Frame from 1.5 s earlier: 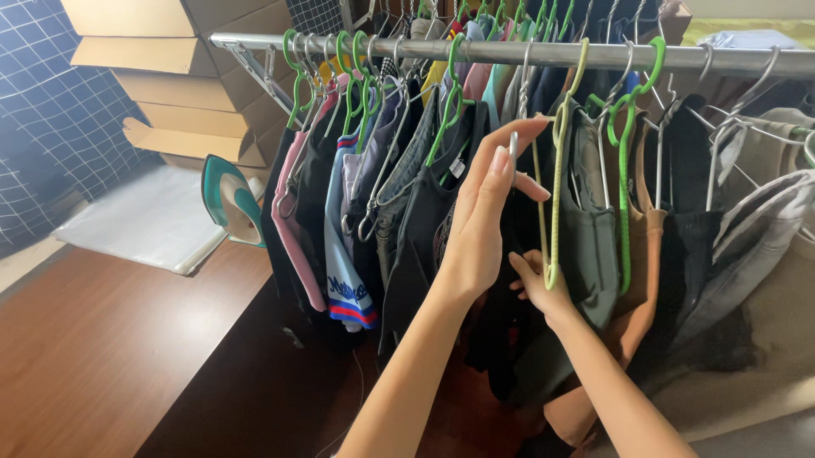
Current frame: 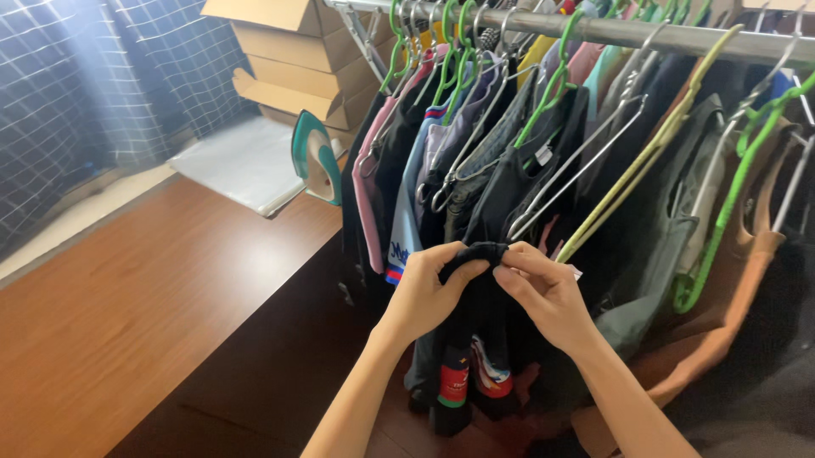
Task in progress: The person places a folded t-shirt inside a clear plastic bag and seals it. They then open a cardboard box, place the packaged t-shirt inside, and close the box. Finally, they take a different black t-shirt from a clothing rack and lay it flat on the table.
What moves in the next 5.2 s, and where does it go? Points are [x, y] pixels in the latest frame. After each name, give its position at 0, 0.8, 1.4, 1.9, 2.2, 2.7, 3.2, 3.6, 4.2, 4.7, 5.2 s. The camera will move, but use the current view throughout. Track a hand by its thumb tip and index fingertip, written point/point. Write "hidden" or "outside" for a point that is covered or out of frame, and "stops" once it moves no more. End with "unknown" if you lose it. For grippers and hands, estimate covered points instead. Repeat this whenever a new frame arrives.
black t-shirt with colorful print: [471, 337] [297, 411] [150, 428] [155, 403] [135, 425] [132, 450] [155, 431] [123, 432] [144, 403] [107, 444] [145, 435]
left hand: [487, 260]/[481, 275] [198, 339]/[208, 348] outside/[3, 448] outside outside outside outside outside outside outside outside
right hand: [498, 271]/[484, 262] [373, 324]/[364, 323] [245, 321]/[227, 312] [252, 266]/[265, 253] [243, 282]/[261, 272] [248, 289]/[270, 291] [251, 270]/[281, 270] [252, 277]/[259, 283] [270, 224]/[285, 239] [244, 271]/[274, 264] [263, 239]/[269, 242]

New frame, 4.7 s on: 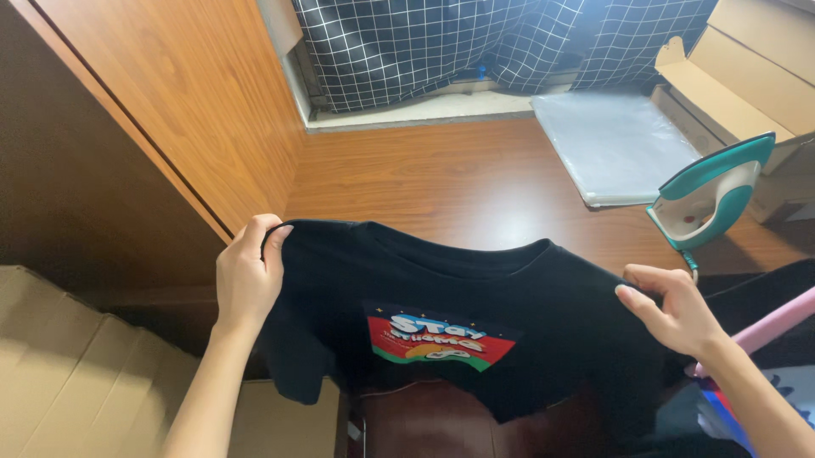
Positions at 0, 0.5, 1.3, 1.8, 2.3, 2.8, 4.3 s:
black t-shirt with colorful print: [439, 340] [451, 348] [453, 301] [464, 236] [460, 218] [455, 217] [454, 201]
left hand: [284, 230]/[278, 228] [319, 255]/[314, 250] [329, 221]/[324, 218] [371, 167]/[365, 171] [381, 173]/[374, 176] [388, 182]/[381, 178] [412, 156]/[406, 148]
right hand: [620, 286]/[657, 304] [638, 256]/[638, 262] [610, 212]/[616, 210] [554, 161]/[557, 162] [532, 169]/[538, 171] [517, 179]/[524, 172] [479, 155]/[481, 143]

